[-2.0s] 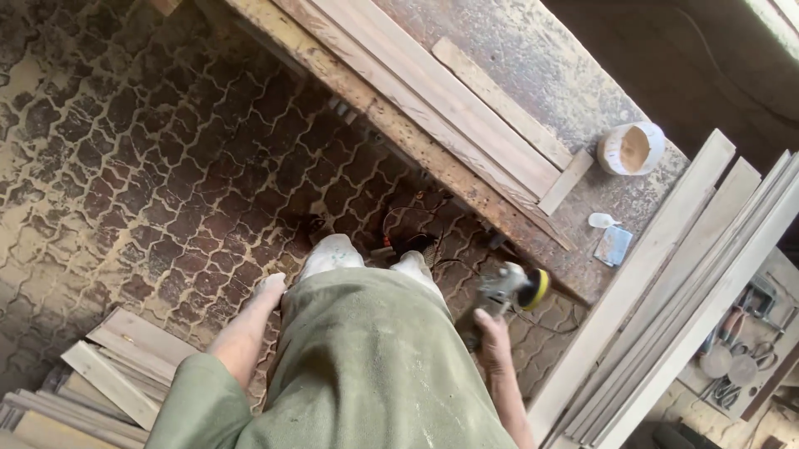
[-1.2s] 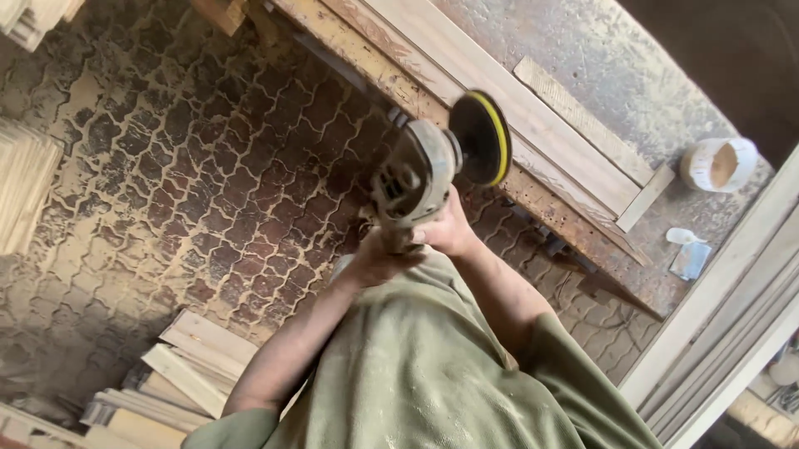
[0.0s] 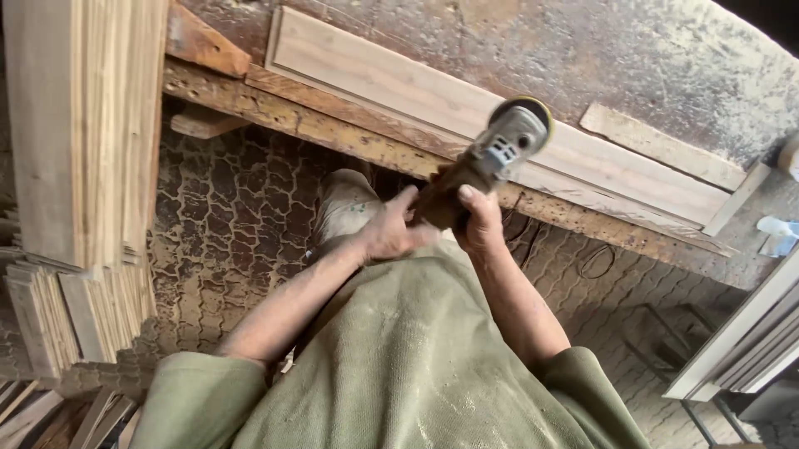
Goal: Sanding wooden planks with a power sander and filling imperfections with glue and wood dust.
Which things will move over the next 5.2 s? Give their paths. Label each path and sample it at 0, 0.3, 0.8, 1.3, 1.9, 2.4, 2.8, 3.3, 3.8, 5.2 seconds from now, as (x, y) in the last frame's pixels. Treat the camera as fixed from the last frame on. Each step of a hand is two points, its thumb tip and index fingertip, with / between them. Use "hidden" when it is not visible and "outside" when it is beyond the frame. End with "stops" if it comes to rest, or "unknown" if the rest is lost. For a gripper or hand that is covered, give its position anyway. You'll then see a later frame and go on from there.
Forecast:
power sander with yellow-rimmed disc: (487, 162) (320, 102) (404, 118) (286, 83) (285, 94) (417, 151) (281, 106) (485, 177) (371, 123) (721, 227)
left hand: (445, 235)/(430, 190) (323, 147)/(323, 145) (390, 164)/(387, 160) (274, 121)/(284, 119) (281, 124)/(295, 124) (392, 194)/(387, 190) (273, 144)/(288, 136) (464, 212)/(450, 203) (357, 162)/(355, 163) (716, 243)/(689, 242)
right hand: (459, 176)/(458, 162) (304, 137)/(310, 122) (374, 139)/(377, 129) (263, 113)/(282, 99) (259, 127)/(272, 112) (392, 174)/(388, 172) (264, 138)/(280, 127) (457, 196)/(454, 190) (352, 150)/(349, 136) (713, 231)/(699, 216)

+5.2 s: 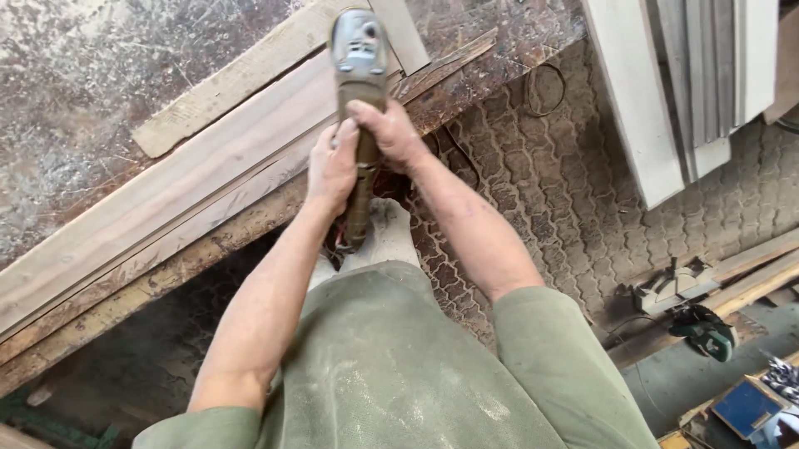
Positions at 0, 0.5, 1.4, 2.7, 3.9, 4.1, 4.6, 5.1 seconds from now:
power sander with yellow-rimmed disc: (361, 85) (331, 133) (308, 164) (141, 281) outside outside (216, 212) (67, 324)
left hand: (356, 119)/(362, 128) (340, 171)/(354, 172) (310, 209)/(320, 205) (155, 316)/(174, 302) (12, 379)/(57, 357) outside/(21, 375) (223, 253)/(241, 243) (81, 363)/(110, 348)
right hand: (344, 107)/(344, 92) (310, 161)/(322, 141) (295, 193)/(300, 182) (134, 316)/(142, 295) outside outside (222, 233)/(222, 230) (83, 349)/(79, 334)

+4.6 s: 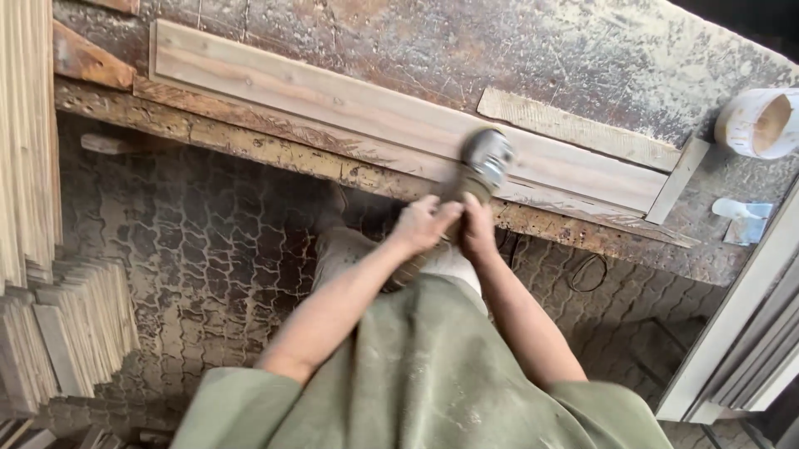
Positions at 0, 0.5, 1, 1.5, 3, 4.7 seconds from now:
power sander with yellow-rimmed disc: (474, 178) (273, 138) (234, 143) (565, 233) (276, 387) (160, 406)
pinkish wooden plank with knots: (406, 122) (406, 122) (406, 122) (406, 122) (388, 119) outside
left hand: (468, 210)/(447, 207) (258, 176)/(266, 183) (218, 179)/(245, 183) (561, 259)/(530, 253) (301, 386)/(281, 376) (182, 365)/(178, 374)
right hand: (460, 193)/(451, 189) (260, 166)/(265, 151) (217, 170)/(233, 159) (556, 243)/(551, 239) (394, 122)/(420, 111) outside

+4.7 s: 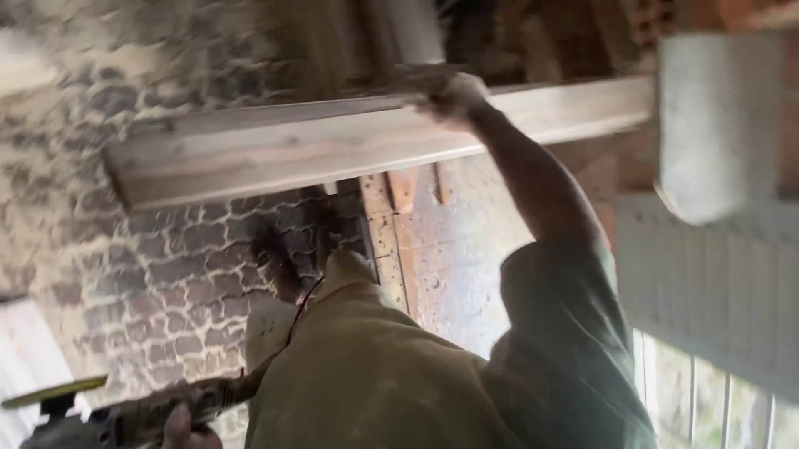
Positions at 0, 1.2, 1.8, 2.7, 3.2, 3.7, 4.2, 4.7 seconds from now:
power sander with yellow-rimmed disc: (131, 418) hidden (288, 386) outside outside outside outside outside
pale wooden plank with a crack: outside outside outside outside outside (425, 446) (429, 346) (423, 353)
right hand: (420, 96)/(444, 103) outside outside outside outside outside outside/(467, 445) outside

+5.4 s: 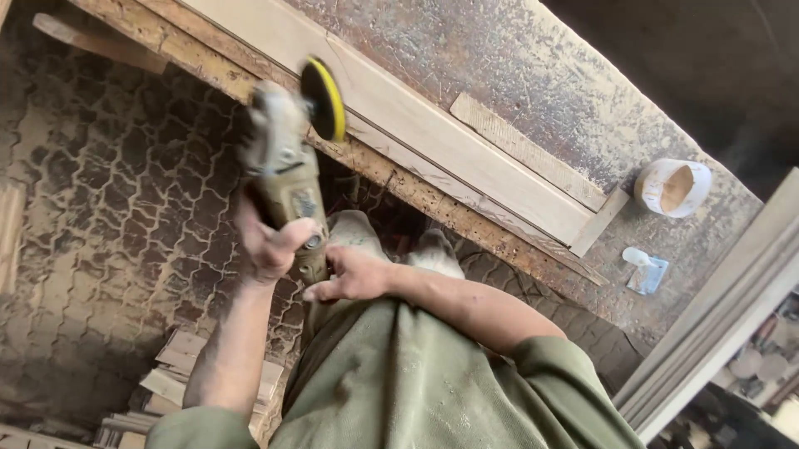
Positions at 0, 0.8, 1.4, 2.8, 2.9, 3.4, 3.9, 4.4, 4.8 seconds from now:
power sander with yellow-rimmed disc: (291, 181) (364, 180) (494, 182) stops
small white glue bottle: (635, 257) (635, 257) (635, 257) (456, 301) (437, 316) hidden hidden hidden (361, 285)
left hand: (305, 226)/(282, 167) (366, 190)/(379, 181) (317, 212)/(299, 193) (484, 337)/(462, 343) (445, 350)/(427, 357) (363, 423)/(349, 413) (375, 437)/(365, 428) (364, 334)/(379, 330) (368, 277)/(384, 270)
right hand: (320, 295)/(308, 263) (378, 273)/(384, 268) (457, 248)/(471, 248) (461, 342)/(472, 334) (445, 367)/(454, 342) (366, 427)/(386, 422) outside (529, 314)/(544, 326) (640, 205)/(658, 201)

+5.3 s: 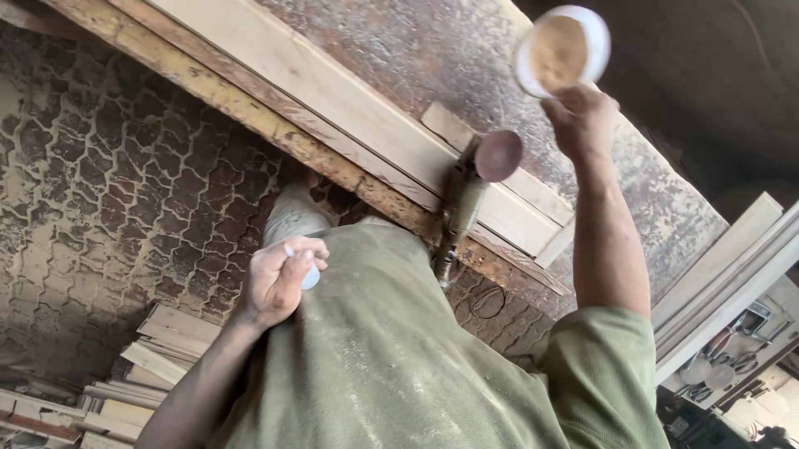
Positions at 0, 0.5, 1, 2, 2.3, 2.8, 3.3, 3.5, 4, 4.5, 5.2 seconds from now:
small white glue bottle: (305, 271) hidden hidden (281, 175) (270, 154) (205, 148) (173, 99) (172, 95) (193, 43) (262, 60) (264, 41)
white tub of wood dust: (562, 52) (450, 43) stops
left hand: (313, 249)/(328, 253) (228, 145)/(215, 167) (304, 183)/(291, 181) (272, 194)/(315, 176) (285, 183)/(289, 156) (234, 175)/(222, 155) (203, 134)/(194, 117) (204, 131)/(190, 116) (220, 77)/(209, 85) (278, 78)/(263, 89) (281, 65)/(263, 80)
right hand: (542, 104)/(553, 96) (386, 112)/(402, 79) (325, 194)/(338, 186) (661, 221)/(653, 264) (522, 106)/(525, 101) (451, 51)/(454, 61) (307, 79)/(313, 59) (260, 105)/(307, 65) (253, 125)/(287, 82) (338, 160)/(386, 123) (346, 169)/(397, 140)

